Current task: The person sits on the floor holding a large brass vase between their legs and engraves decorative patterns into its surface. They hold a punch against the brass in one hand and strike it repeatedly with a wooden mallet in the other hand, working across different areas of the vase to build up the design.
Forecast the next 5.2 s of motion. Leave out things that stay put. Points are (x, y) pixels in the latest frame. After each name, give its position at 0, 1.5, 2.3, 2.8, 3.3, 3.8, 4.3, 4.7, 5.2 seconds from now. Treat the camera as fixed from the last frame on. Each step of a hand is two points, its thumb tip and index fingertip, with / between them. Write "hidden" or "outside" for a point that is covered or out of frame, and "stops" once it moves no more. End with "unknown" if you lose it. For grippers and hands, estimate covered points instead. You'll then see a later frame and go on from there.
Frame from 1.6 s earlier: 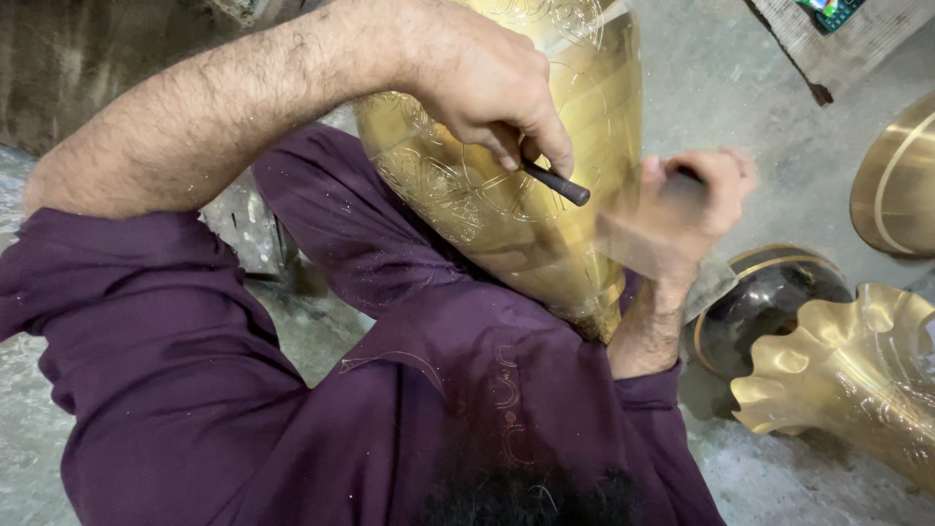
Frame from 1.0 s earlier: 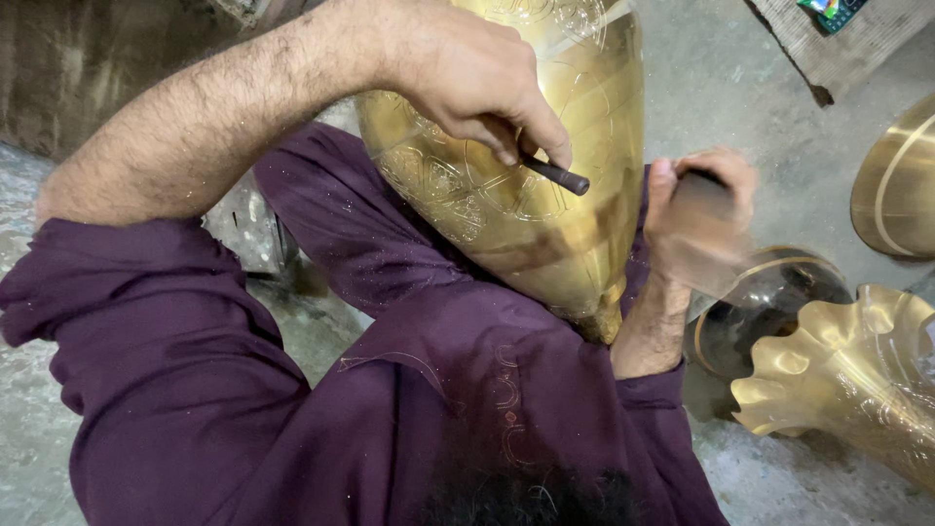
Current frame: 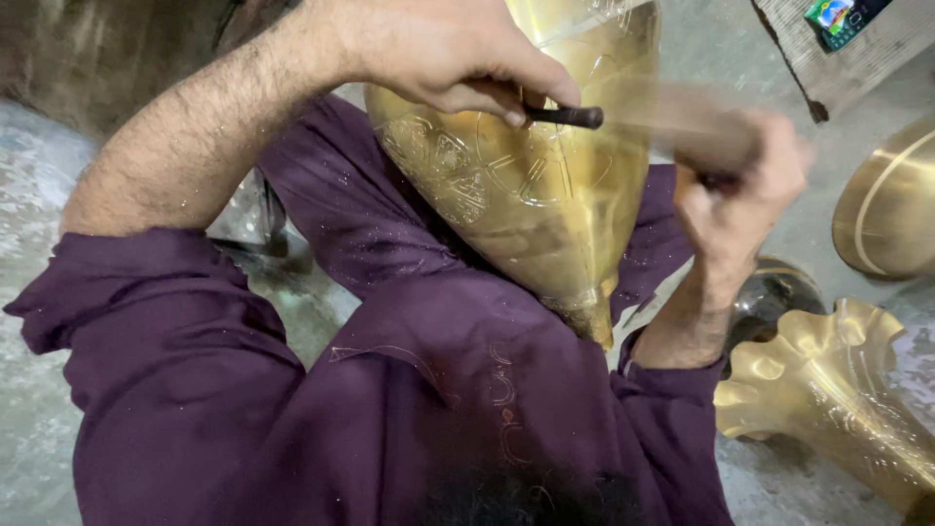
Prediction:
dark metal engraving punch: (562, 115) (529, 43) (537, 47) (545, 45) (548, 53) (543, 49) (536, 54) stops
wooden mallet stick: (687, 129) outside outside outside (811, 10) (805, 1) (782, 8) outside outside
left hand: (519, 131)/(578, 110) (507, 91)/(515, 48) (513, 90)/(515, 53) (523, 89)/(526, 50) (528, 92)/(532, 62) (521, 92)/(531, 38) (517, 95)/(524, 42) (512, 99)/(524, 50) (512, 103)/(523, 49)
right hand: (702, 148)/(736, 132) (771, 44)/(792, 16) (739, 45)/(766, 40) (735, 50)/(768, 32) (722, 63)/(756, 36) (710, 68)/(744, 32) (697, 69)/(730, 25) (678, 41)/(688, 1) (681, 45)/(722, 3)

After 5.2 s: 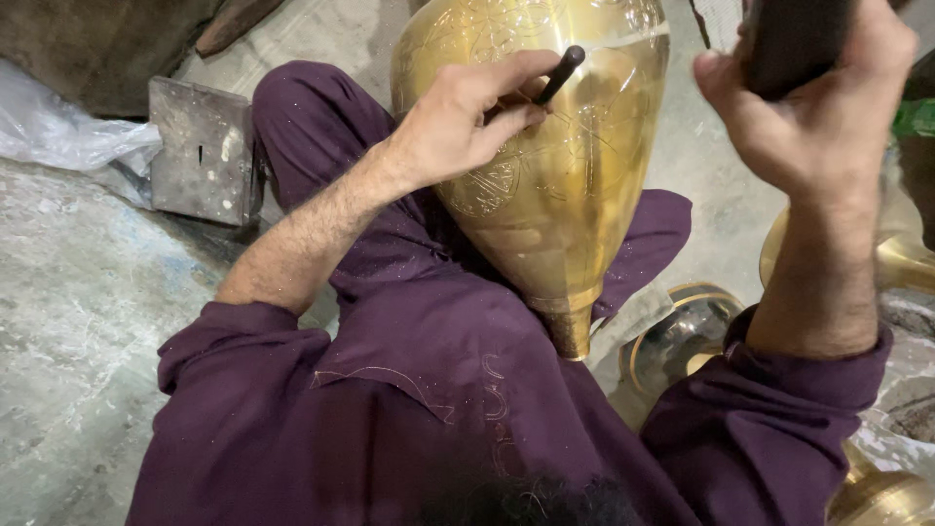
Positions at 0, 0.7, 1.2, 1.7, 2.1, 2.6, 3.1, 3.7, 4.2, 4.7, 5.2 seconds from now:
dark metal engraving punch: (560, 75) (553, 81) (546, 84) (523, 91) (422, 42) (627, 107) (624, 144) (622, 149) (628, 145) (621, 145) (621, 140)
wooden mallet stick: (796, 37) (771, 54) (736, 58) (623, 57) (647, 48) (655, 203) (735, 184) (771, 197) (701, 186) (681, 170) (727, 180)
left hand: (533, 113)/(554, 63) (532, 118)/(551, 69) (526, 123)/(541, 72) (517, 129)/(519, 84) (463, 82)/(447, 44) (591, 139)/(638, 98) (583, 159)/(636, 138) (582, 161)/(631, 141) (584, 158)/(634, 140) (581, 158)/(630, 138) (580, 155)/(630, 129)
right hand: (705, 80)/(748, 47) (713, 83)/(745, 40) (682, 97)/(713, 50) (704, 103)/(716, 64) (719, 114)/(752, 66) (638, 230)/(664, 222) (672, 186)/(699, 185) (677, 185)/(704, 184) (674, 183)/(710, 175) (673, 170)/(706, 170) (694, 174)/(724, 166)

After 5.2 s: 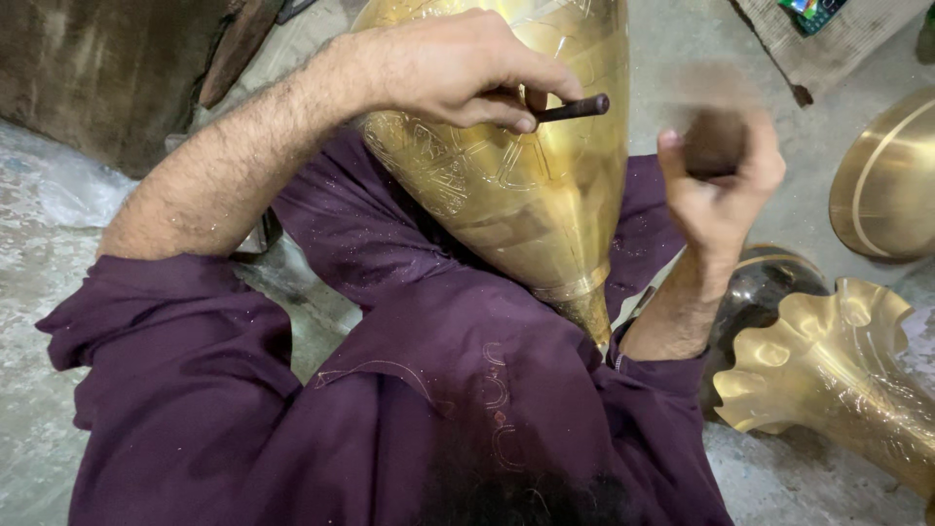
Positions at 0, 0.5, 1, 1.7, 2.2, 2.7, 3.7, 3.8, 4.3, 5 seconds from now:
dark metal engraving punch: (570, 110) (576, 108) (569, 114) (565, 116) (567, 116) (559, 117) (552, 118) (552, 117) (538, 122) (532, 130)
wooden mallet stick: (713, 129) (818, 130) (664, 127) (747, 126) (662, 122) (769, 137) (730, 128) (787, 124) (636, 126) (637, 130)
left hand: (529, 134)/(578, 96) (536, 132)/(584, 97) (534, 136)/(584, 101) (527, 140)/(575, 105) (527, 138)/(576, 103) (521, 142)/(570, 108) (516, 141)/(560, 108) (512, 142)/(558, 108) (508, 147)/(553, 116) (496, 154)/(544, 121)
right hand: (674, 128)/(705, 113) (689, 123)/(727, 112) (666, 131)/(707, 109) (659, 128)/(697, 121) (664, 129)/(703, 109) (676, 128)/(706, 116) (691, 126)/(719, 110) (671, 119)/(709, 103) (667, 118)/(682, 96) (664, 125)/(684, 103)

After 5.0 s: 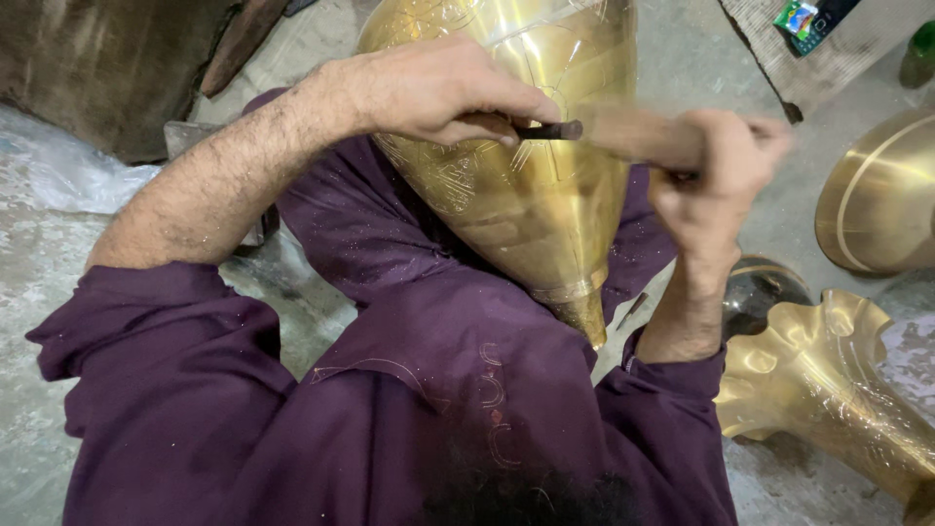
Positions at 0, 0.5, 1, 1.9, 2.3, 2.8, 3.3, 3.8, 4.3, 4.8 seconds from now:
dark metal engraving punch: (546, 131) (539, 141) (536, 150) (546, 161) (459, 73) (482, 90) (476, 101) (418, 104) (364, 106) (413, 90)
wooden mallet stick: (646, 137) (632, 149) (633, 170) (674, 181) (762, 62) (637, 30) (473, 42) (390, 100) (696, 62) (660, 185)
large engraved brass vase: (517, 158) (517, 158) (517, 158) (517, 158) (517, 158) (517, 158) (517, 158) (517, 158) (496, 117) (518, 123)
left hand: (510, 154)/(560, 124) (501, 159)/(550, 131) (495, 164)/(549, 144) (484, 142)/(544, 144) (468, 113)/(462, 58) (481, 127)/(471, 74) (483, 132)/(473, 106) (470, 149)/(461, 124) (397, 118)/(362, 93) (440, 115)/(413, 73)
right hand: (672, 134)/(693, 113) (659, 153)/(682, 124) (653, 152)/(682, 138) (658, 151)/(688, 150) (678, 170)/(769, 89) (656, 87)/outside (603, 42)/outside (545, 37)/(531, 17) (624, 174)/(650, 129) (604, 228)/(619, 207)

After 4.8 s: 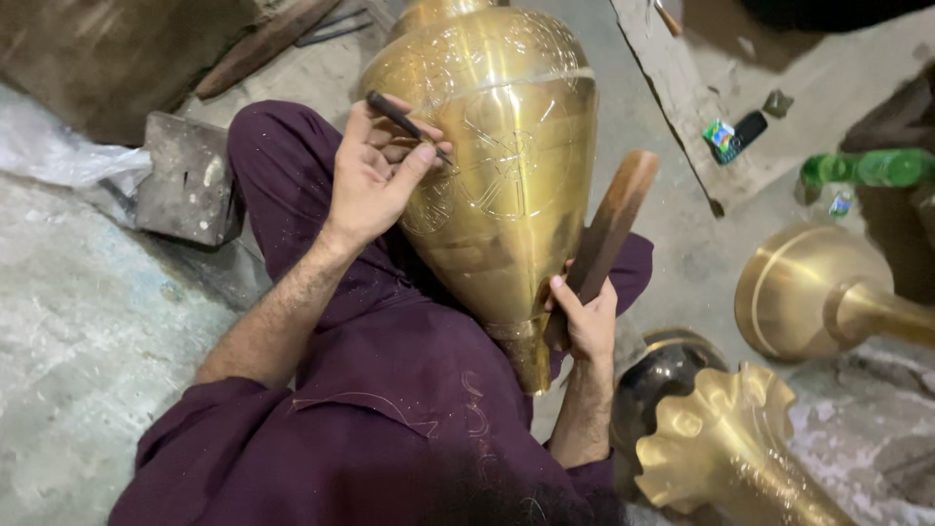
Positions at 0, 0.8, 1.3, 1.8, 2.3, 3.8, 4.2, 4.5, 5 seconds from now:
dark metal engraving punch: (405, 124) (576, 64) (574, 90) (574, 92) (572, 78) (565, 59) (560, 63) (560, 64) (568, 66)
wooden mallet stick: (603, 245) (627, 201) (636, 160) (744, 147) (730, 131) (764, 76) (698, 90) (724, 77) (690, 96)
large engraved brass vase: (489, 172) (481, 153) stops
left hand: (425, 150)/(407, 111) (540, 89)/(577, 62) (539, 105)/(580, 107) (535, 101)/(584, 103) (533, 97)/(584, 82) (529, 84)/(569, 57) (524, 88)/(570, 55) (522, 88)/(565, 57) (531, 88)/(571, 61)
right hand: (554, 277)/(568, 261) (595, 232)/(613, 217) (632, 195)/(654, 181) (635, 168)/(664, 158) (638, 155)/(659, 152) (658, 120)/(681, 120) (657, 124)/(680, 108) (667, 115)/(690, 111) (655, 119)/(681, 107)

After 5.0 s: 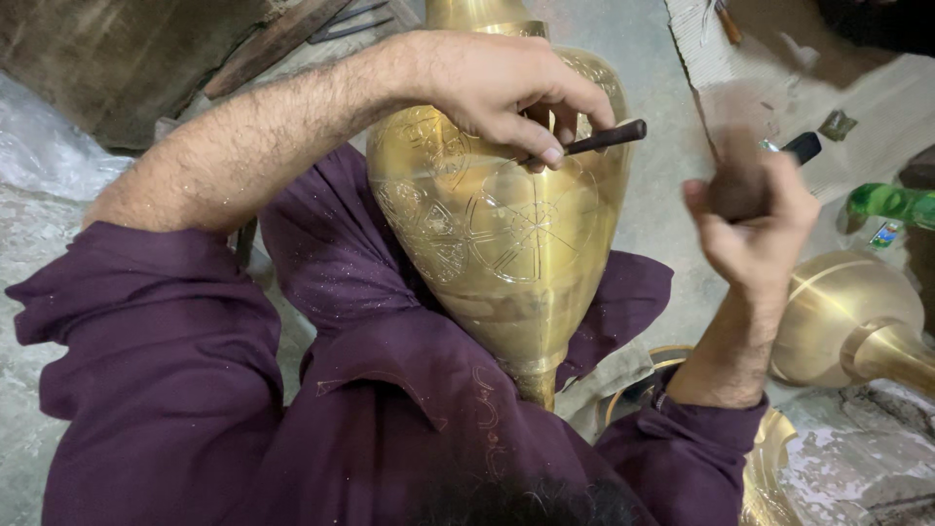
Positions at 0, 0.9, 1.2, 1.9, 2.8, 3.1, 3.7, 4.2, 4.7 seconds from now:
dark metal engraving punch: (602, 139) (599, 136) (593, 138) (587, 138) (580, 140) (576, 139) (569, 141) (564, 139) (566, 152)
wooden mallet stick: (738, 164) (687, 145) (785, 140) (684, 139) (812, 140) (712, 150) (775, 122) (743, 121) (701, 142)
left hand: (558, 160)/(606, 132) (553, 162)/(606, 127) (550, 165)/(604, 124) (544, 165)/(596, 126) (540, 167)/(595, 127) (541, 170)/(595, 127) (536, 170)/(588, 125) (525, 168)/(574, 123) (529, 174)/(577, 131)
right hand: (694, 183)/(725, 175) (695, 182)/(723, 175) (701, 172)/(727, 172) (691, 181)/(724, 169) (700, 171)/(727, 163) (693, 171)/(717, 167) (694, 158)/(720, 156) (695, 150)/(725, 149) (693, 173)/(721, 152)

